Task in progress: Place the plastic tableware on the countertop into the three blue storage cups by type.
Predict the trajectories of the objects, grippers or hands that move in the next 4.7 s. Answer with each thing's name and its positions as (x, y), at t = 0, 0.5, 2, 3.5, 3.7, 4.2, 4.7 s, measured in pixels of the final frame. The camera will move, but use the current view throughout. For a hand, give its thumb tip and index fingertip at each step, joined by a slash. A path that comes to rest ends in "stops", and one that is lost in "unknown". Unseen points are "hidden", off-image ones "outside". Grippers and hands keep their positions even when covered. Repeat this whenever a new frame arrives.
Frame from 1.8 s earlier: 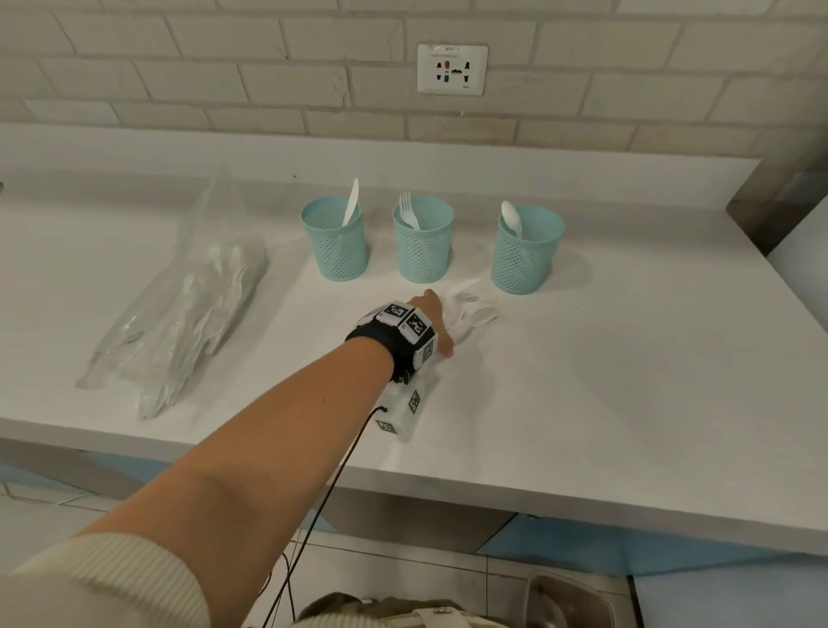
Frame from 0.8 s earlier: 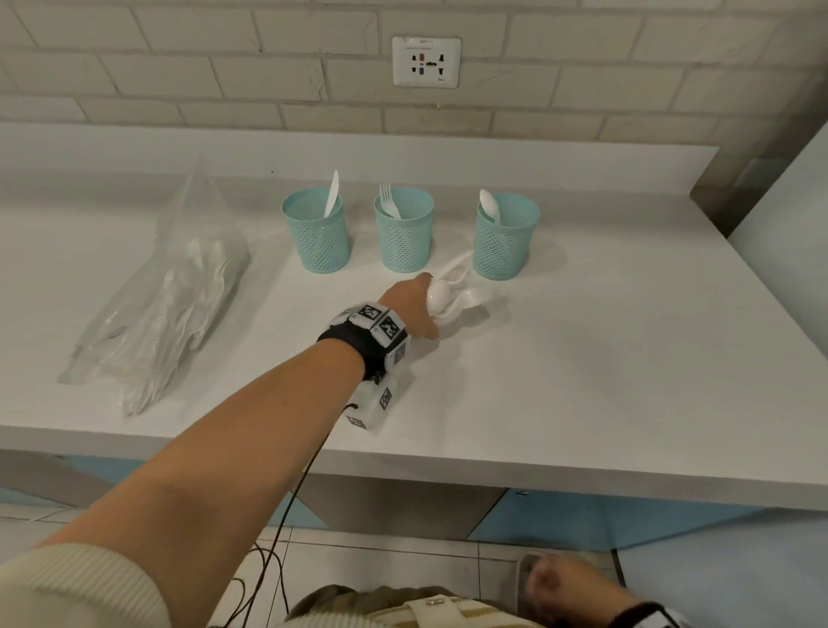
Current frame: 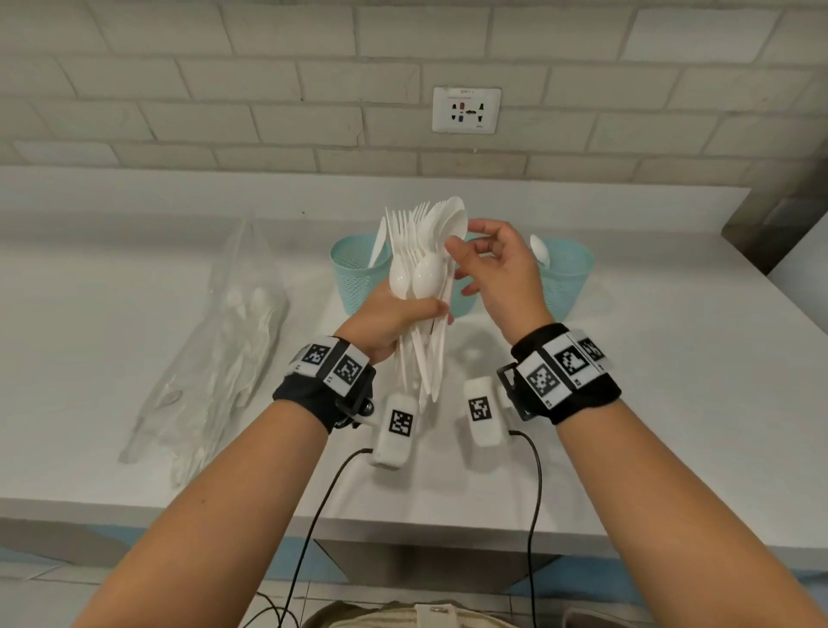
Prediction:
bunch of white plastic cutlery: (420, 285) (384, 284) (418, 266) (424, 263) (421, 266) (391, 266) (378, 256)
white plastic spoons: (449, 233) (421, 256) (485, 204) hidden hidden hidden hidden
white plastic fork: hidden hidden hidden (448, 218) (460, 206) (469, 211) hidden
left hand: (443, 311)/(445, 277) (411, 310)/(416, 280) (440, 300)/(441, 276) (455, 289)/(452, 277) (449, 297)/(447, 281) (416, 289)/(414, 274) (412, 274)/(411, 251)
right hand: (448, 239)/(466, 226) (424, 240)/(432, 235) (479, 178)/(481, 184) (443, 195)/(445, 193) (471, 165)/(466, 169) (475, 174)/(469, 171) (397, 243)/(404, 244)

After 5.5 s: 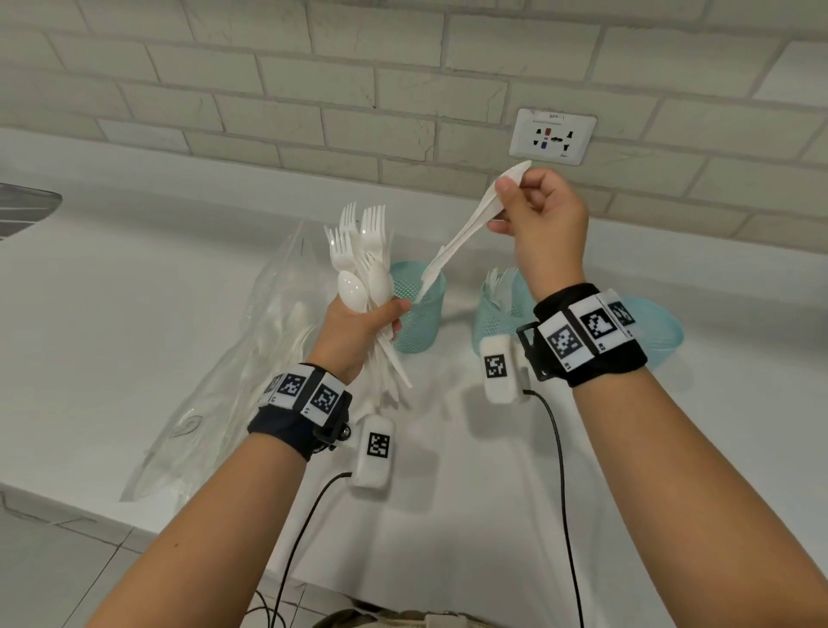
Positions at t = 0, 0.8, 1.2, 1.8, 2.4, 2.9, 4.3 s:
bunch of white plastic cutlery: (365, 287) (409, 299) (433, 296) (437, 293) (449, 298) (450, 295) (476, 293)
white plastic knives: (472, 227) (391, 273) stops
white plastic forks: hidden (441, 258) (484, 260) (567, 222) (502, 290) stops
white plastic spoons: hidden hidden hidden hidden hidden (479, 287) (680, 245)
left hand: (405, 306)/(397, 298) (447, 328)/(439, 307) (472, 319)/(463, 311) (473, 318)/(461, 314) (494, 323)/(478, 313) (494, 317)/(488, 302) (501, 310)/(500, 308)
right hand: (503, 181)/(506, 185) (425, 251)/(440, 246) (489, 239)/(487, 228) (592, 199)/(594, 183) (495, 262)/(506, 244) (472, 299)/(470, 275) (677, 228)/(726, 193)

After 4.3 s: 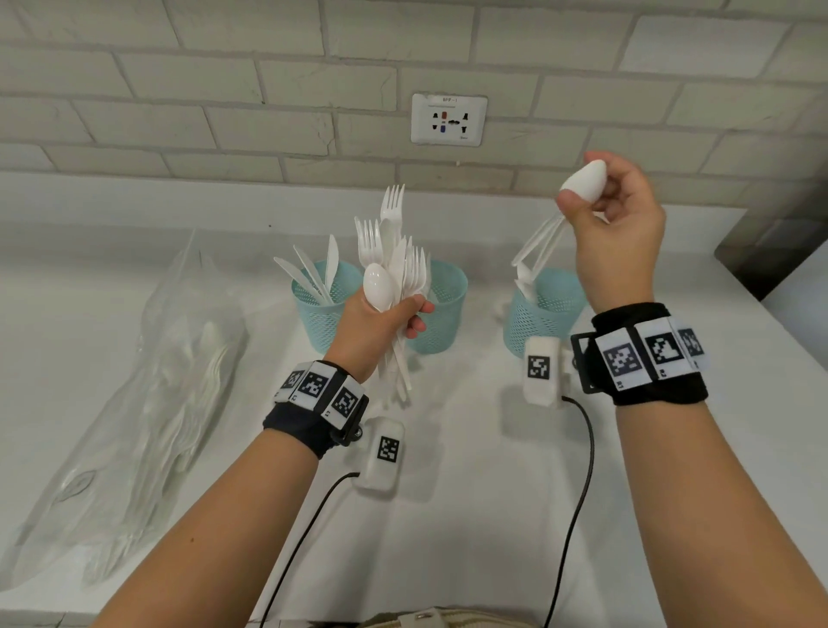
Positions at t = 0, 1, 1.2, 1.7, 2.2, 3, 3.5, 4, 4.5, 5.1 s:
bunch of white plastic cutlery: (389, 285) (387, 292) (379, 293) (373, 290) (374, 290) (345, 283) (363, 287) (349, 289) (280, 291) (309, 283)
white plastic spoons: (559, 214) (527, 281) stops
white plastic forks: hidden (406, 261) (408, 261) (410, 253) (420, 253) (464, 216) hidden hidden hidden hidden
white plastic knives: hidden hidden hidden hidden hidden (367, 255) (379, 254) (380, 267) (350, 226) (319, 260)
white plastic spoons: hidden hidden hidden hidden hidden hidden hidden hidden (281, 288) (313, 277)
left hand: (416, 299)/(417, 296) (425, 303)/(431, 299) (419, 303)/(426, 294) (409, 294)/(420, 288) (411, 296)/(418, 286) (380, 284)/(372, 308) (409, 303)/(382, 312) (393, 300)/(389, 307) (326, 300)/(299, 309) (348, 299)/(342, 283)
right hand: (558, 198)/(592, 161) (403, 275)/(406, 274) (402, 273)/(405, 276) (413, 253)/(405, 252) (410, 251)/(409, 248) (454, 209)/(462, 197) (422, 248)/(433, 213) (377, 252)/(377, 258) (356, 194)/(359, 191) (293, 288)/(319, 281)

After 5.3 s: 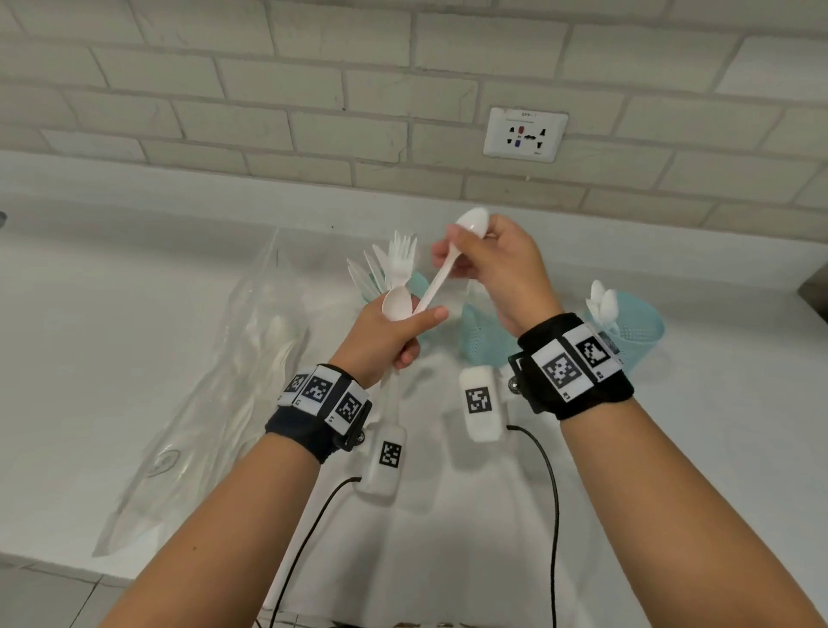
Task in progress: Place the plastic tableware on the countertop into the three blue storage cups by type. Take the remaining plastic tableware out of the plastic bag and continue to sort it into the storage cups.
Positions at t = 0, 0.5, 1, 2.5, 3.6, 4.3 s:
bunch of white plastic cutlery: (397, 298) (439, 301) (455, 293) (493, 304) hidden hidden
clear plastic bag: (220, 408) (220, 408) (220, 408) (220, 408) (220, 408) (236, 362)
white plastic spoons: (453, 256) (506, 249) (503, 280) (630, 312) stops
white plastic fork: hidden (447, 273) (466, 267) (500, 291) (499, 290) hidden
white plastic knife: hidden hidden (448, 279) (488, 290) (362, 150) hidden
left hand: (443, 310)/(418, 312) (482, 312)/(463, 327) (489, 322)/(485, 292) (499, 293)/(522, 297) (354, 132)/(383, 135) (266, 314)/(242, 266)
right hand: (450, 228)/(459, 232) (491, 241)/(490, 241) (458, 304)/(471, 290) (610, 262)/(628, 246) (503, 289)/(493, 271) (430, 269)/(426, 243)

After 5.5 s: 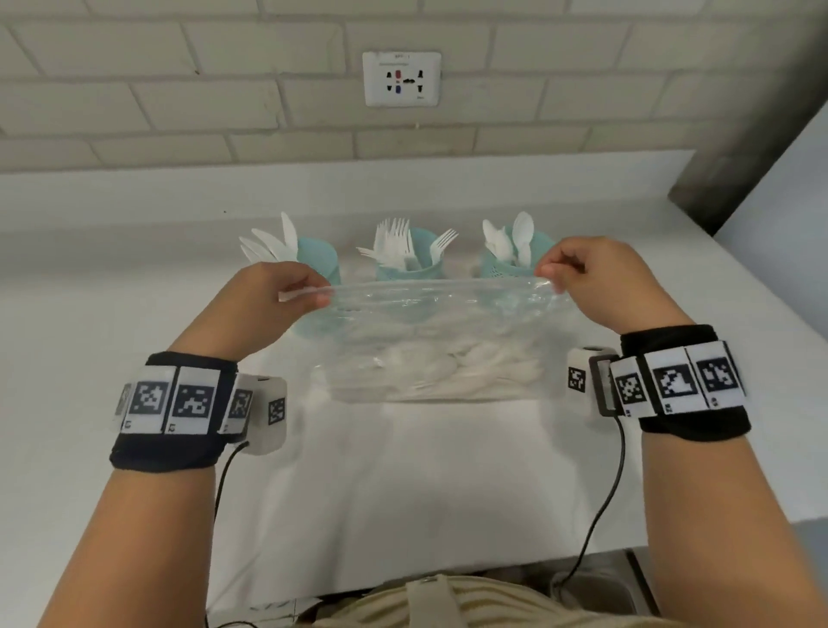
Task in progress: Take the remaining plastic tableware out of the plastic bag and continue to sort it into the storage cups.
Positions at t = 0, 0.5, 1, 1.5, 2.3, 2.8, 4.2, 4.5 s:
clear plastic bag: (433, 343) (415, 342) (431, 328) (439, 328) (444, 371) (436, 378) (451, 376) (450, 375)
large bunch of white plastic cutlery: (446, 366) (442, 364) (437, 361) (443, 358) (440, 380) (440, 380) (465, 366) (469, 368)
left hand: (333, 295)/(334, 299) (360, 252)/(360, 209) (306, 251)/(301, 234) (278, 266)/(291, 256) (436, 336)/(438, 342) (387, 408)/(399, 342) (453, 381)/(435, 363) (455, 403)/(443, 357)
right hand: (543, 266)/(538, 275) (359, 254)/(364, 236) (492, 272)/(491, 267) (574, 265)/(571, 252) (447, 342)/(479, 379) (487, 399)/(478, 362) (492, 382)/(494, 332) (496, 377)/(480, 332)

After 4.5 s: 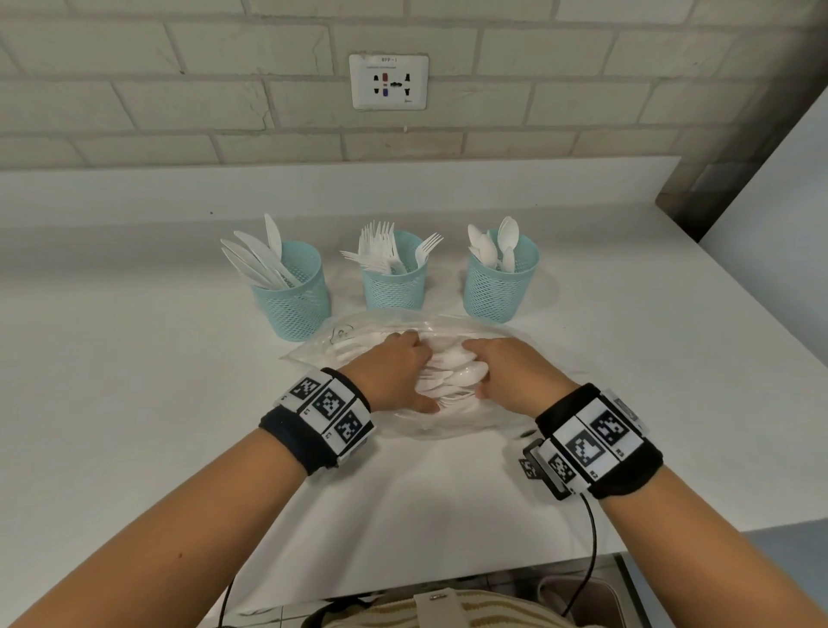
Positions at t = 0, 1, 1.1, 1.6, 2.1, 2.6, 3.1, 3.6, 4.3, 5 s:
large bunch of white plastic cutlery: (450, 373) (455, 379) (456, 376) (460, 376) (456, 354) (449, 340) (428, 258) (409, 252) (377, 254) (372, 244)
white plastic spoon: hidden hidden hidden hidden hidden hidden (480, 251) (455, 233) (491, 212) (512, 230)
left hand: (437, 408)/(427, 361) (438, 407)/(437, 358) (438, 404)/(435, 365) (440, 405)/(432, 377) (440, 382)/(439, 356) (434, 374)/(436, 347) (447, 295)/(440, 283) (444, 277)/(448, 263) (406, 270)/(407, 268) (403, 264)/(401, 262)
right hand: (478, 382)/(463, 336) (494, 380)/(476, 361) (500, 375)/(472, 356) (504, 373)/(475, 348) (523, 326)/(485, 302) (504, 274)/(488, 283) (502, 281)/(479, 298) (447, 217)/(439, 225) (492, 175)/(485, 164) (494, 229)/(508, 190)

